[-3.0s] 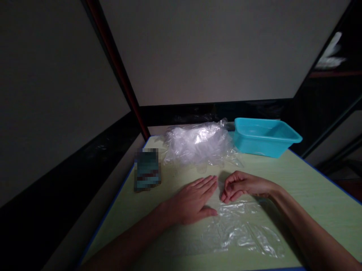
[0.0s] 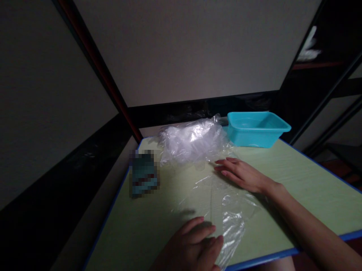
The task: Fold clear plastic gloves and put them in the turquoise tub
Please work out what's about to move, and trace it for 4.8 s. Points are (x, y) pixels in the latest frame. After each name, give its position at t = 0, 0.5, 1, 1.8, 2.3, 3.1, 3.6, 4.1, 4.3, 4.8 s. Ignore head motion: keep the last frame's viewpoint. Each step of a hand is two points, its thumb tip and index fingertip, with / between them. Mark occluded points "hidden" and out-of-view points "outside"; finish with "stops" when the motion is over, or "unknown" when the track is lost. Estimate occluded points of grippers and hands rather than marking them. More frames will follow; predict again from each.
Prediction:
clear plastic glove: (218, 211) (219, 209) (216, 209) (212, 209) (211, 206) (211, 204) (211, 200) (213, 204) stops
right hand: (222, 173)/(214, 169) (211, 187)/(196, 175) (209, 189)/(192, 177) (212, 180)/(200, 170) (215, 165)/(207, 161) (209, 160)/(203, 157) (220, 173)/(214, 159) (218, 165)/(216, 154) (218, 162)/(216, 153) (217, 170)/(214, 155)

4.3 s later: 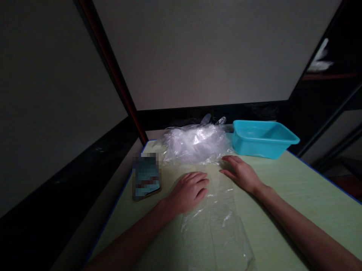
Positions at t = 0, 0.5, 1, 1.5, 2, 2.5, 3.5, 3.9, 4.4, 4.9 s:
left hand: (207, 191)/(212, 185) (228, 222)/(234, 209) outside outside outside outside outside outside outside outside/(273, 270)
right hand: (222, 170)/(220, 161) (221, 178)/(218, 162) (220, 175)/(219, 160) (219, 176)/(219, 159) (227, 160)/(217, 160) (220, 165)/(213, 163) (212, 189)/(202, 183) (212, 186)/(201, 173) (194, 201)/(181, 185) (193, 198)/(181, 182)

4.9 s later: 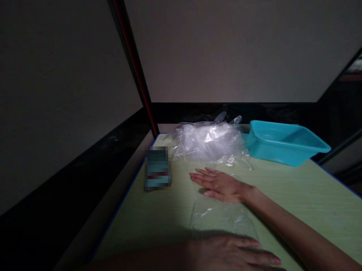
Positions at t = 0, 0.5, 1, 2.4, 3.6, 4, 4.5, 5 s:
clear plastic glove: (220, 212) (222, 212) (223, 212) (223, 216) (220, 226) stops
left hand: outside outside outside outside (204, 227)/(202, 189) (203, 230)/(200, 190) (200, 243)/(205, 201) (200, 260)/(209, 214)
right hand: (203, 196)/(191, 178) (207, 182)/(193, 172) (207, 180)/(196, 171) (215, 172)/(212, 153) (236, 248)/(238, 195) (239, 243)/(245, 195) outside/(243, 212) outside/(238, 226)

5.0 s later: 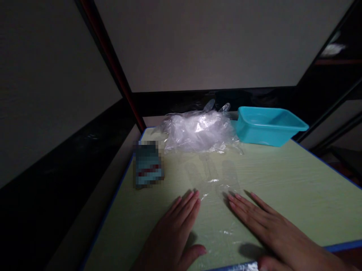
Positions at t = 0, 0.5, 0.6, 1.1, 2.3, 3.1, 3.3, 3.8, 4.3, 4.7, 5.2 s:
clear plastic glove: (217, 211) (220, 217) (219, 216) (218, 215) (223, 215) (225, 215) (226, 215) (226, 215) (227, 209) (227, 196) (222, 193)
left hand: (199, 244)/(205, 201) (191, 235)/(204, 202) (192, 236)/(204, 202) (203, 260)/(212, 215) (200, 234)/(219, 214) (202, 238)/(220, 223) (202, 240)/(220, 223) (203, 243)/(222, 226) (206, 240)/(222, 221) (211, 207)/(218, 209) (206, 188)/(208, 187)
right hand: outside/(233, 207) outside/(239, 226) (259, 267)/(236, 228) (263, 265)/(233, 228) (260, 233)/(239, 213) (264, 228)/(247, 217) (262, 226)/(246, 217) (262, 234)/(255, 238) (262, 226)/(256, 230) (251, 198)/(247, 201) (247, 201)/(234, 178)

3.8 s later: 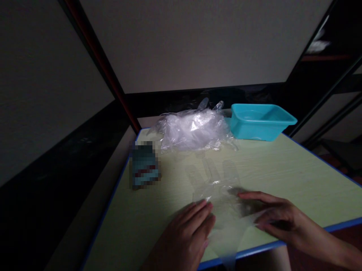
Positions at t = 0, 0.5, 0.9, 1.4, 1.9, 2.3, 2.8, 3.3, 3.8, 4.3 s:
clear plastic glove: (222, 209) (222, 204) (222, 191) (217, 188) stops
left hand: (201, 237)/(219, 220) (203, 234)/(218, 215) (207, 202)/(213, 204) (201, 185)/(205, 184) (198, 184)/(190, 176) (194, 180)/(184, 169) (197, 180)/(200, 174) (193, 192)/(199, 178) (188, 202)/(191, 183) (194, 212)/(204, 200)
right hand: (256, 224)/(250, 229) (255, 217)/(250, 221) (244, 192)/(241, 195) (241, 194)/(229, 173) (240, 190)/(233, 169) (242, 178)/(238, 165) (230, 171)/(229, 159) (234, 172)/(225, 158) (216, 162)/(205, 152) (215, 163)/(204, 154)

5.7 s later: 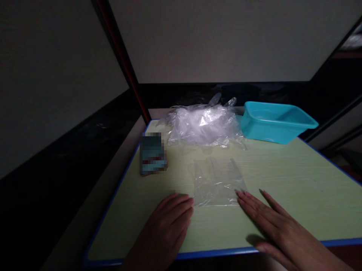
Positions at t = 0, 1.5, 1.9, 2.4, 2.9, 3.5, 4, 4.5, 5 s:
clear plastic glove: (218, 183) (225, 186) (226, 192) (221, 199) stops
left hand: (186, 220)/(202, 210) (188, 203)/(193, 188) (194, 193)/(191, 173) (208, 217)/(204, 181) (215, 241)/(203, 180) unknown
right hand: (254, 245)/(241, 203) outside/(243, 231) (232, 263)/(215, 243) (232, 250)/(216, 217) (205, 230)/(195, 177) unknown

